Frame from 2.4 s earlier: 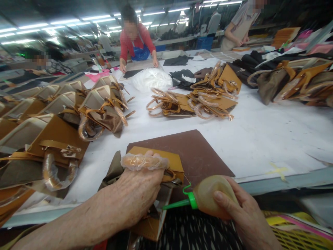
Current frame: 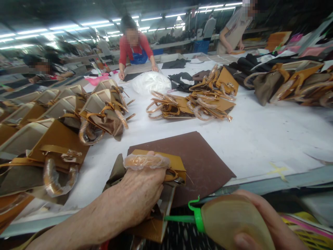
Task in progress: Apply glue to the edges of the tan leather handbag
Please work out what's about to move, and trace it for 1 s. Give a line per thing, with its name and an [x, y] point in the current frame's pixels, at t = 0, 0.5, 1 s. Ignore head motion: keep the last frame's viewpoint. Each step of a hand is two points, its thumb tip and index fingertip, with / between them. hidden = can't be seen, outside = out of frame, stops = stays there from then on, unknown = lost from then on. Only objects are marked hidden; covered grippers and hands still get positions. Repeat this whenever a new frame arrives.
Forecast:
glue squeeze bottle with green nozzle: hidden [213, 188] [212, 178]
tan leather handbag with plastic-wrapped handles: [153, 190] [152, 187] [153, 182]
left hand: [148, 190]/[155, 189] [150, 185]/[162, 177] [155, 172]/[158, 177]

